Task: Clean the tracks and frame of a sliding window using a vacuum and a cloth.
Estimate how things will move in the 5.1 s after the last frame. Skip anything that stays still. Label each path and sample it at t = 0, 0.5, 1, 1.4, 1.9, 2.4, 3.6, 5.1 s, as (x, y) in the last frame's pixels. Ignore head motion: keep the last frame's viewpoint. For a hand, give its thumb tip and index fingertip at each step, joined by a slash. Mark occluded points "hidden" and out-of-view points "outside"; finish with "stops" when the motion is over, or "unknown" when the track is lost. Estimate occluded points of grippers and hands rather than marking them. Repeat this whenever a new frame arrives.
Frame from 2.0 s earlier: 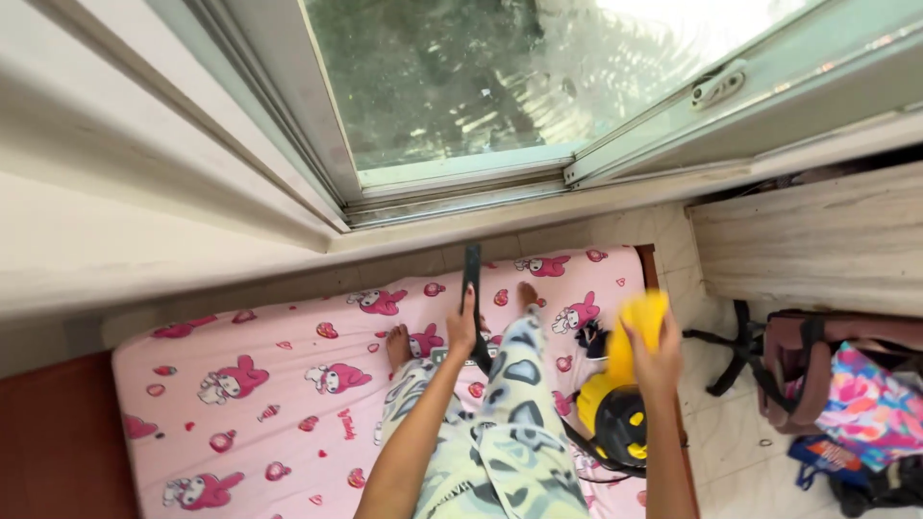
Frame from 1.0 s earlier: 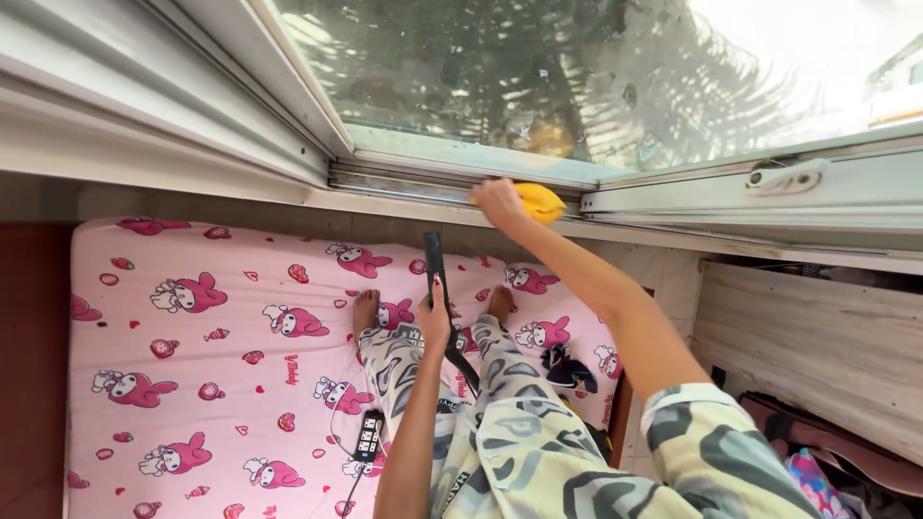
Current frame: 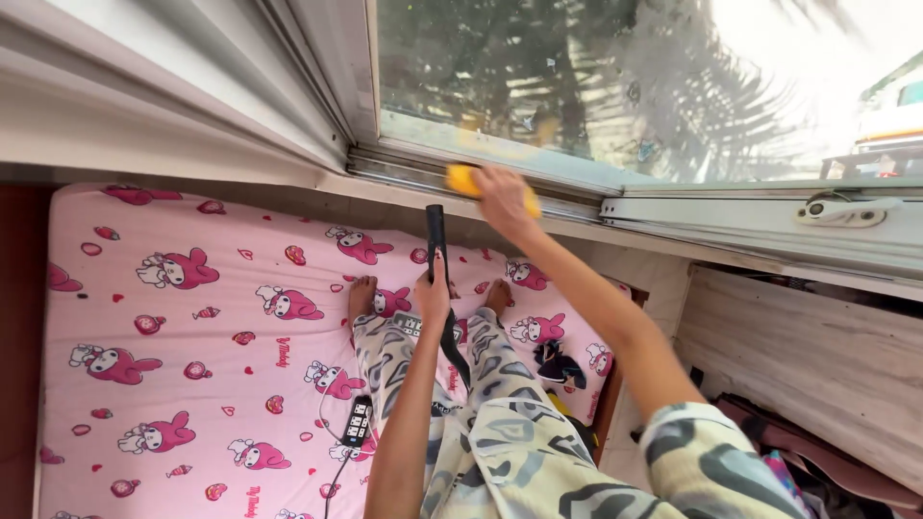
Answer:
yellow cloth: (487, 187) (421, 166) (461, 180) (416, 171) (480, 213) (470, 245) (449, 207) (399, 161)
black vacuum nozzle with hose: (437, 252) (424, 247) (427, 239) (419, 240) (406, 233) (407, 213) (403, 236) (396, 226)
left hand: (436, 253)/(449, 278) (426, 247)/(438, 278) (428, 241)/(440, 273) (414, 246)/(427, 279) (403, 231)/(422, 266) (404, 205)/(431, 238) (403, 230)/(431, 258) (399, 224)/(425, 252)
right hand: (473, 191)/(467, 165) (439, 175)/(432, 150) (437, 183)/(432, 168) (430, 186)/(420, 156) (496, 219)/(494, 195) (476, 252)/(476, 230) (454, 214)/(457, 185) (396, 170)/(382, 145)

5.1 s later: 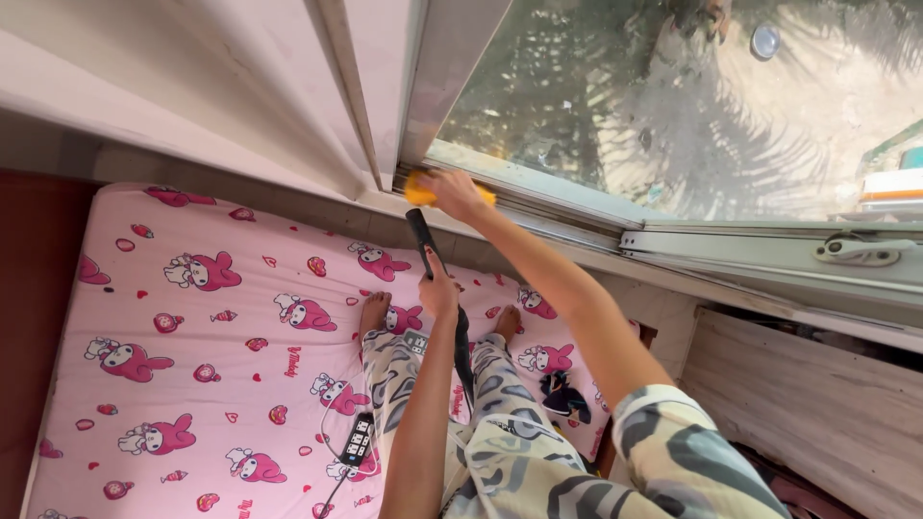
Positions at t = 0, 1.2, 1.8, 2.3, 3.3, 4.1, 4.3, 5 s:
yellow cloth: (437, 190) (543, 358) (554, 341) (558, 303) (537, 238) (547, 241) (519, 238) (551, 299)
black vacuum nozzle with hose: (428, 251) (432, 238) (432, 237) (436, 235) (452, 257) (440, 262) (448, 259) (449, 257)
left hand: (432, 248)/(452, 277) (431, 227)/(465, 252) (428, 227)/(462, 252) (432, 225)/(462, 250) (452, 254)/(473, 281) (441, 261)/(462, 287) (450, 255)/(467, 285) (449, 247)/(469, 280)
right hand: (433, 199)/(422, 174) (548, 364)/(553, 340) (560, 346)/(571, 325) (568, 306)/(578, 286) (509, 231)/(513, 214) (514, 234)/(508, 222) (499, 234)/(492, 217) (549, 290)/(557, 275)

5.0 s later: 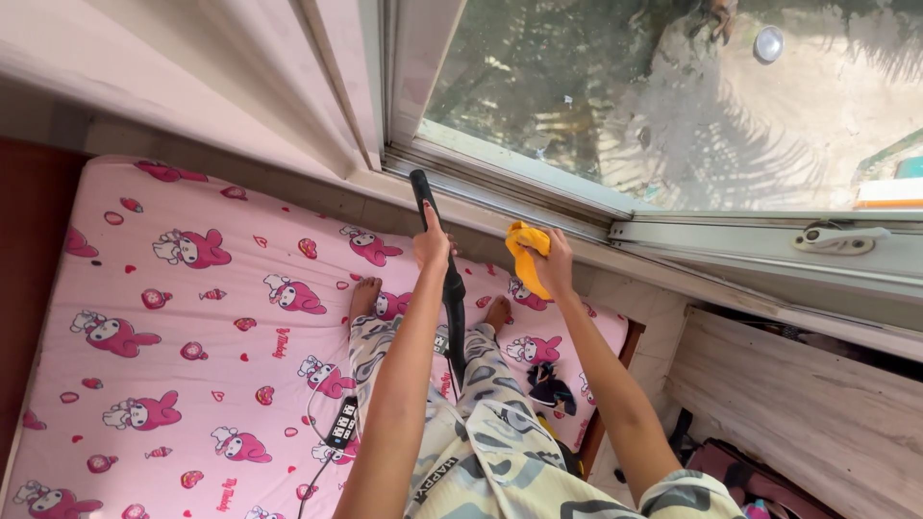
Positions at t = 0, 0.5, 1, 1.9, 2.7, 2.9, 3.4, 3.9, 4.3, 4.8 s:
yellow cloth: (528, 254) (494, 192) (484, 188) (486, 194) (507, 206) (501, 206) (499, 208) (493, 203) (506, 207) (493, 200)
right hand: (526, 245)/(534, 230) (493, 192)/(493, 171) (453, 189)/(449, 166) (455, 192)/(458, 171) (479, 216)/(474, 195) (470, 214)/(469, 191) (469, 218)/(465, 193) (463, 210)/(461, 188) (479, 218)/(473, 192) (464, 206)/(462, 183)

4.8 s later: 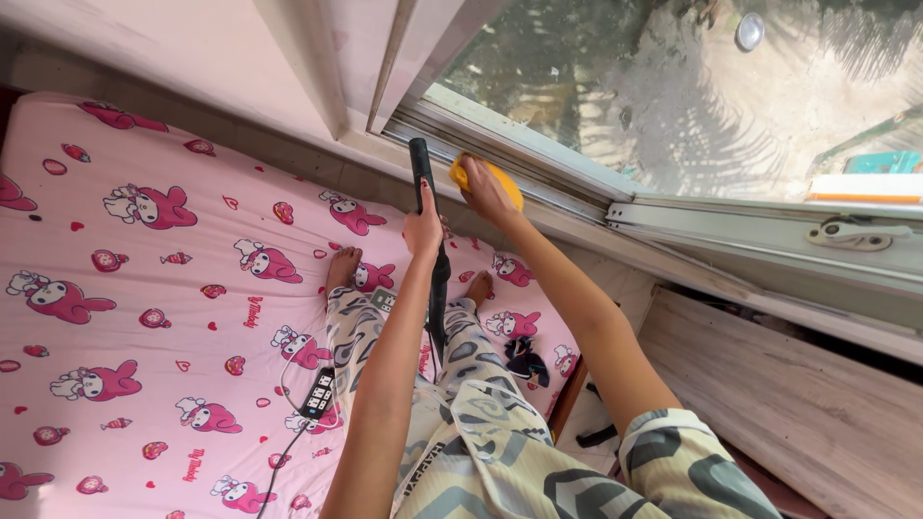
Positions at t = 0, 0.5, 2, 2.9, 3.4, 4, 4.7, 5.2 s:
yellow cloth: (492, 185) (482, 176) (552, 270) (582, 226) (597, 233) (594, 225) (594, 226) (566, 218)
black vacuum nozzle with hose: (424, 186) (421, 183) (500, 206) (517, 207) (544, 212) (549, 207) (537, 214) (500, 219)
left hand: (425, 181)/(441, 220) (423, 181)/(438, 217) (507, 197)/(500, 238) (525, 196)/(514, 239) (555, 202)/(538, 243) (557, 198)/(544, 240) (544, 204)/(529, 247) (505, 212)/(495, 255)
right hand: (461, 188)/(461, 164) (449, 178)/(449, 152) (567, 256)/(578, 245) (555, 218)/(572, 201) (574, 225)/(591, 205) (569, 222)/(587, 202) (570, 220)/(585, 201) (541, 201)/(557, 183)

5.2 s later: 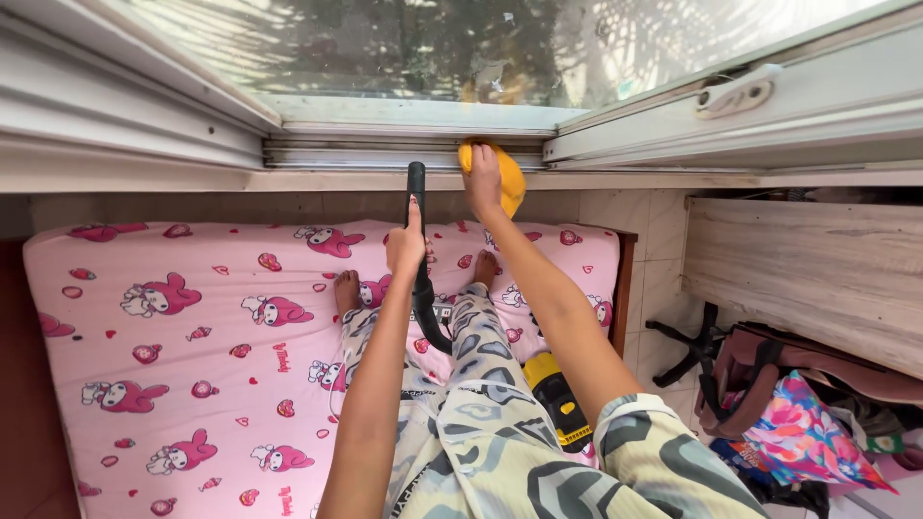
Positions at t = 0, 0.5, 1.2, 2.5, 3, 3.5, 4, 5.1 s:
yellow cloth: (499, 176) (530, 177) (518, 184) (517, 215) (542, 234) (533, 218) (504, 198) (507, 205)
black vacuum nozzle with hose: (415, 208) (413, 206) (419, 196) (463, 201) (501, 194) (483, 199) (459, 206) (436, 209)
left hand: (414, 199)/(427, 244) (412, 199)/(424, 241) (417, 191)/(427, 236) (467, 192)/(465, 236) (507, 181)/(501, 224) (489, 183)/(486, 228) (462, 189)/(461, 235) (435, 196)/(441, 241)
right hand: (468, 168)/(474, 145) (510, 164)/(510, 148) (505, 161)/(508, 157) (527, 207)/(536, 190) (555, 227)/(566, 208) (540, 213)/(550, 191) (512, 176)/(512, 172) (483, 177)/(483, 174)

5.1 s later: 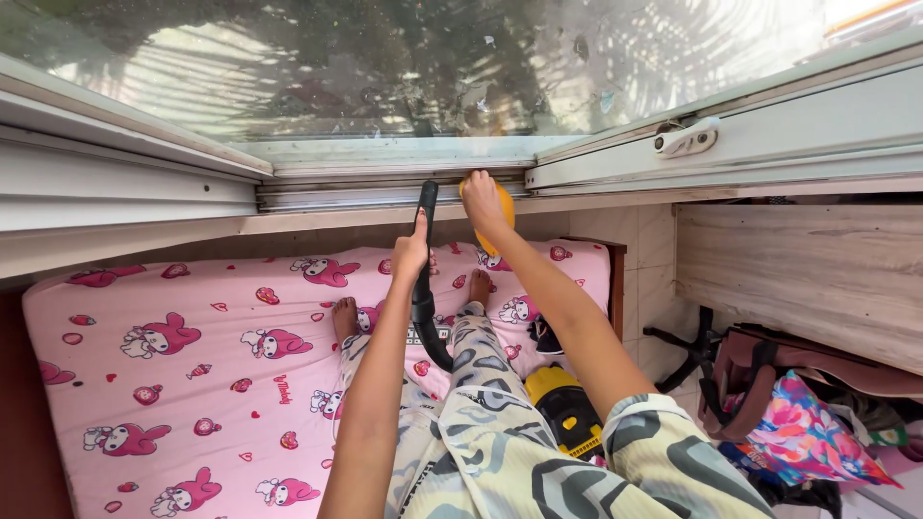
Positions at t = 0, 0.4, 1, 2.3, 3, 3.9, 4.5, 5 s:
yellow cloth: (495, 213) (462, 224) (479, 219) (489, 224) (484, 239) (465, 242) (458, 255) (435, 253)
left hand: (422, 209)/(431, 252) (414, 211)/(424, 253) (435, 206)/(437, 248) (407, 189)/(416, 223) (424, 220)/(427, 261) (430, 215)/(441, 246) (431, 219)/(440, 254) (426, 229)/(439, 252)
right hand: (469, 188)/(469, 185) (442, 198)/(444, 190) (486, 202)/(488, 189) (500, 206)/(504, 195) (512, 214)/(508, 206) (494, 209)/(469, 213) (455, 233)/(479, 217) (437, 240)/(449, 245)

